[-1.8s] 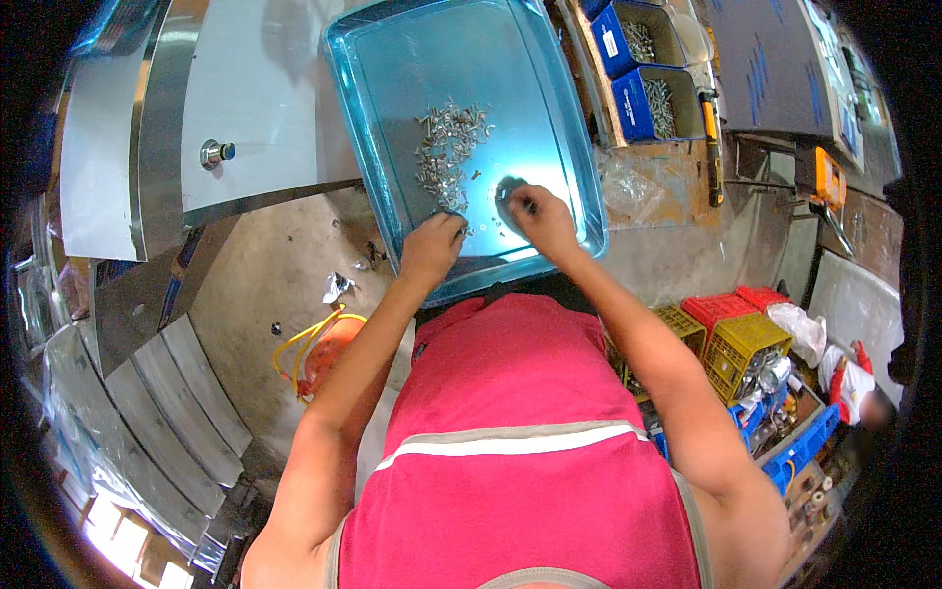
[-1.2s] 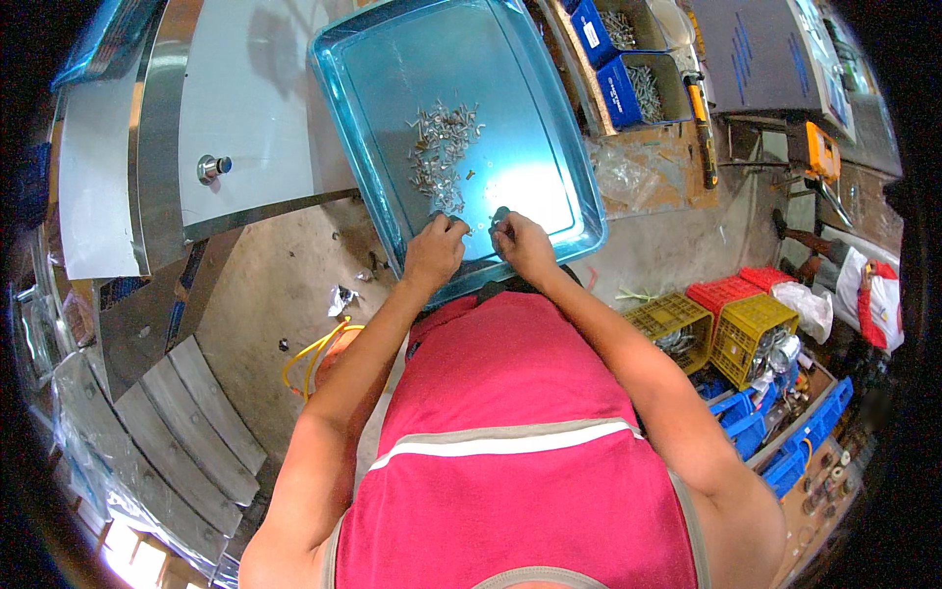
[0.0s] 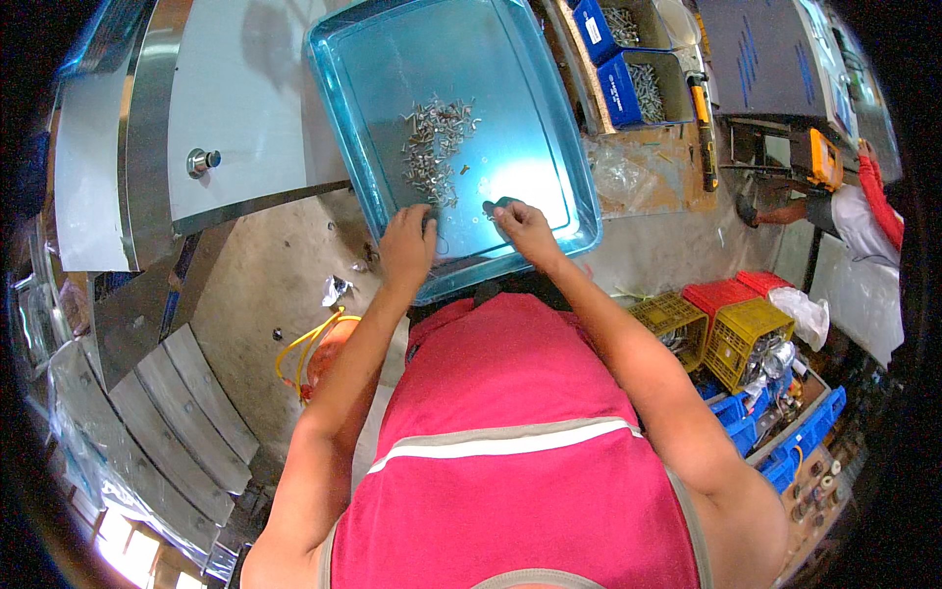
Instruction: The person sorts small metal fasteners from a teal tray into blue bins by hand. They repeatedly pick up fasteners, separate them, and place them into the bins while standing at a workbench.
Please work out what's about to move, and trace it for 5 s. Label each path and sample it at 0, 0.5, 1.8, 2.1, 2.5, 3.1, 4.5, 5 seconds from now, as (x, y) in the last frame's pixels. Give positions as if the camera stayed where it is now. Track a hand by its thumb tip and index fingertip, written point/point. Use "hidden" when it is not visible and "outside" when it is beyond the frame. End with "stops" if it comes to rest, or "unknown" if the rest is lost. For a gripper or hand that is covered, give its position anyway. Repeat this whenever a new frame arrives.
left hand: (436, 226)/(430, 210) (433, 215)/(428, 208) (471, 196)/(469, 186) (469, 196)/(469, 190) (476, 197)/(470, 189) (447, 225)/(440, 217) (479, 181)/(478, 178) (480, 167)/(476, 159)
right hand: (490, 216)/(497, 225) (501, 200)/(499, 204) (628, 121)/(611, 125) outside (635, 33)/(627, 29) (512, 204)/(513, 203) (493, 196)/(498, 190) (496, 188)/(499, 194)

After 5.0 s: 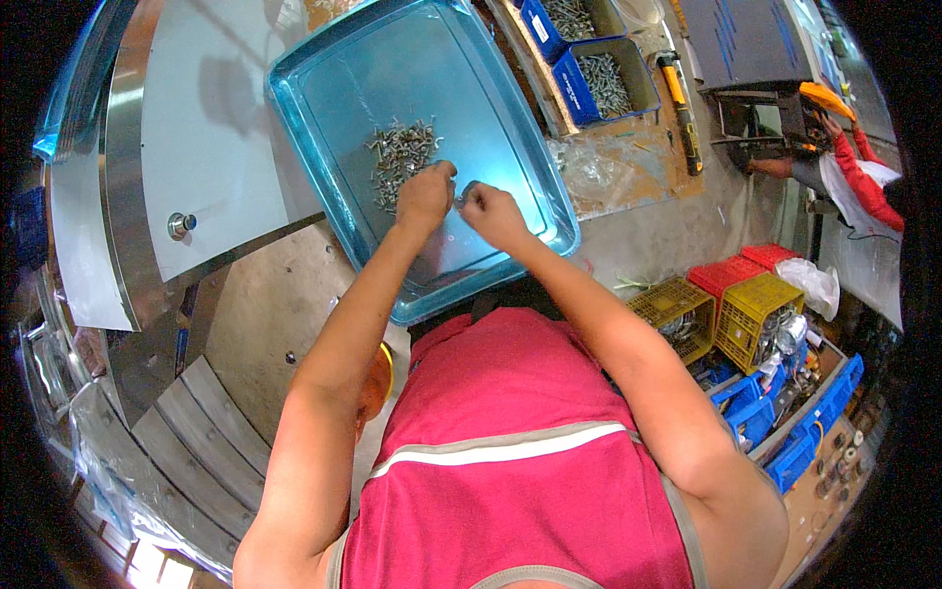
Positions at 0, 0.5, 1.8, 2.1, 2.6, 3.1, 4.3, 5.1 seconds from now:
small bunch of dark screws: (492, 204) (506, 203) (513, 190) (518, 212) (505, 232) outside hidden hidden
left hand: (452, 183)/(448, 176) (452, 184)/(445, 175) (457, 231)/(449, 222) (459, 217)/(453, 210) (500, 227)/(496, 216) (428, 214)/(415, 198) (413, 228)/(404, 223) (393, 234)/(392, 232)
right hand: (468, 203)/(473, 208) (504, 184)/(490, 192) (505, 170)/(497, 186) (512, 192)/(503, 204) (496, 200)/(484, 211) unknown

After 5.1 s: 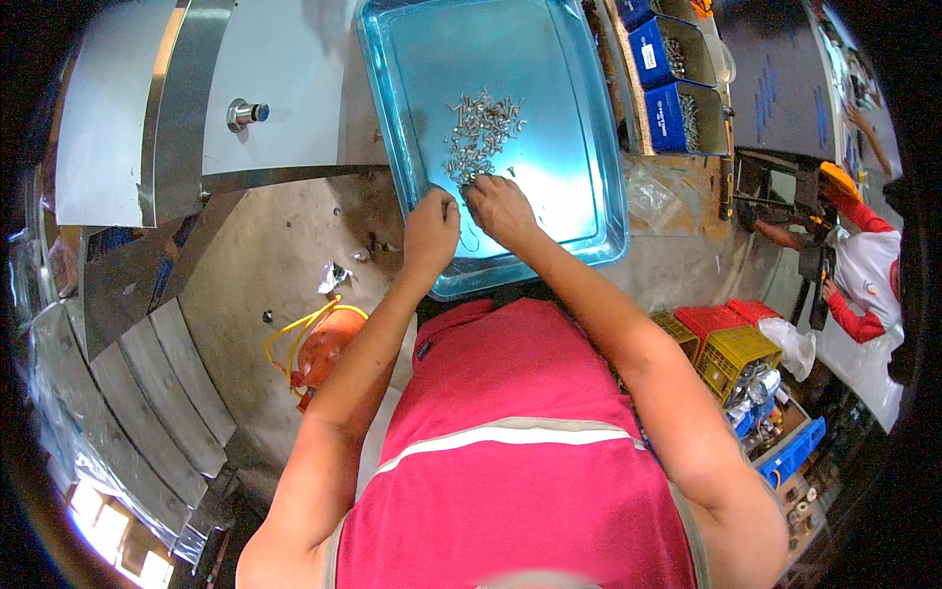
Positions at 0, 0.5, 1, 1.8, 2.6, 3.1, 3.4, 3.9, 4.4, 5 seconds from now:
handful of silver fasteners: hidden hidden (436, 209) hidden hidden (457, 213) (450, 227) hidden hidden hidden
left hand: (451, 204)/(448, 202) (462, 188)/(451, 186) (455, 204)/(450, 202) (450, 213)/(441, 205) (457, 193)/(449, 187) (459, 198)/(466, 200) (451, 204)/(458, 207) (470, 209)/(457, 197) (464, 196)/(458, 194) (480, 191)/(468, 190)
right hand: (472, 203)/(474, 198) (518, 207)/(522, 196) (491, 207)/(490, 197) (492, 201)/(486, 204) (511, 206)/(504, 206) (534, 221)/(524, 210) (527, 204)/(519, 204) (490, 186)/(495, 173) (487, 194)/(497, 182) (532, 188)/(523, 194)

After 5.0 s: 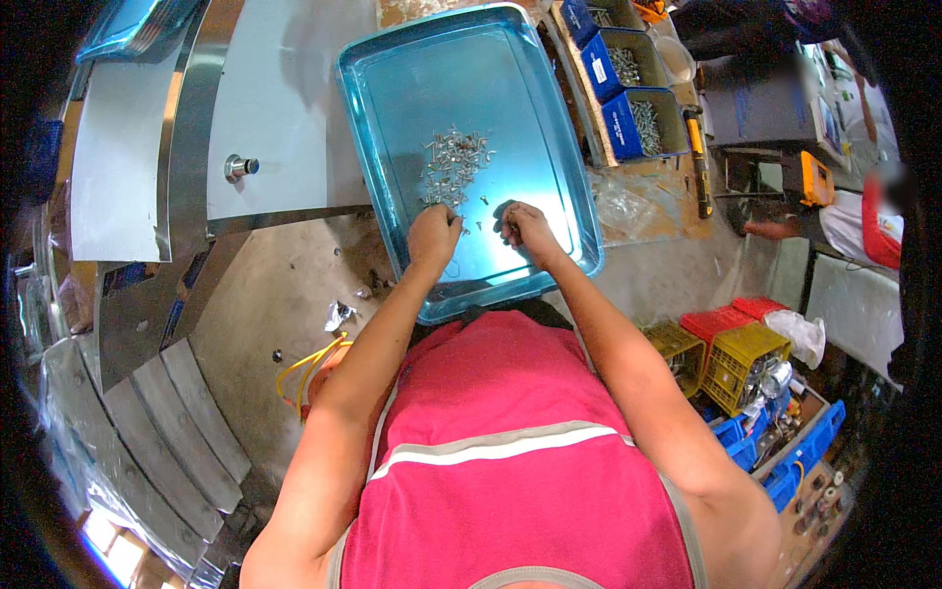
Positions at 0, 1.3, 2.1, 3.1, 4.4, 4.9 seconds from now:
handful of silver fasteners: hidden hidden (440, 227) (433, 264) (438, 250) (452, 250)
left hand: (460, 220)/(449, 220) (434, 209)/(435, 206) (446, 205)/(464, 204) (419, 240)/(442, 237) (434, 226)/(449, 229) (450, 226)/(457, 230)
right hand: (508, 213)/(500, 220) (461, 219)/(464, 203) (451, 220)/(457, 212) (483, 199)/(484, 191) (480, 211)/(477, 213) (467, 221)/(465, 216)

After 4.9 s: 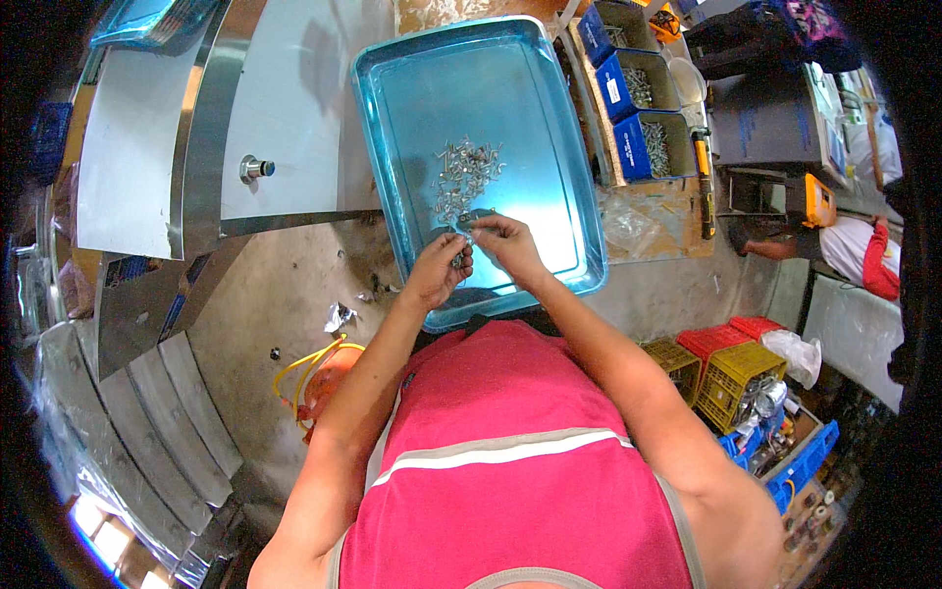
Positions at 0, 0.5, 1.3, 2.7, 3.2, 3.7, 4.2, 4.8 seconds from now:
handful of silver fasteners: (459, 261) hidden hidden hidden hidden hidden hidden (408, 234)
thin metal rivets: hidden hidden (534, 242) (688, 201) hidden hidden hidden hidden
left hand: (458, 236)/(465, 241) (444, 236)/(451, 246) (467, 188)/(456, 187) (507, 189)/(504, 188) (430, 237)/(427, 233) (440, 229)/(440, 220) (420, 228)/(418, 219) (426, 238)/(425, 229)
right hand: (476, 233)/(474, 227) (483, 200)/(486, 195) (523, 242)/(529, 243) (684, 207)/(686, 180) (675, 88)/(680, 63) (486, 243)/(485, 229) (443, 236)/(446, 232) (446, 238)/(450, 232)

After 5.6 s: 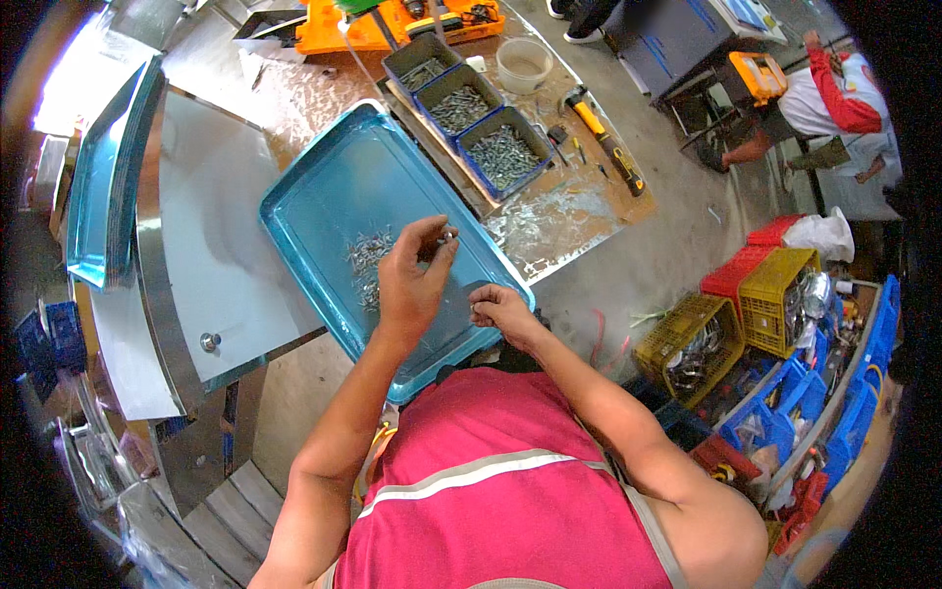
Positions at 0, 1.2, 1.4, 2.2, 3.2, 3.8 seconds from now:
left hand: (452, 243)/(444, 222) (398, 331)/(394, 324) (401, 320)/(395, 314) (416, 329)/(414, 322) (409, 329)/(407, 322) (435, 312)/(436, 301)
right hand: (473, 307)/(469, 299) (433, 306)/(435, 308) (426, 325)/(430, 319) (440, 302)/(437, 311) (449, 281)/(432, 296) (447, 289)/(422, 292)

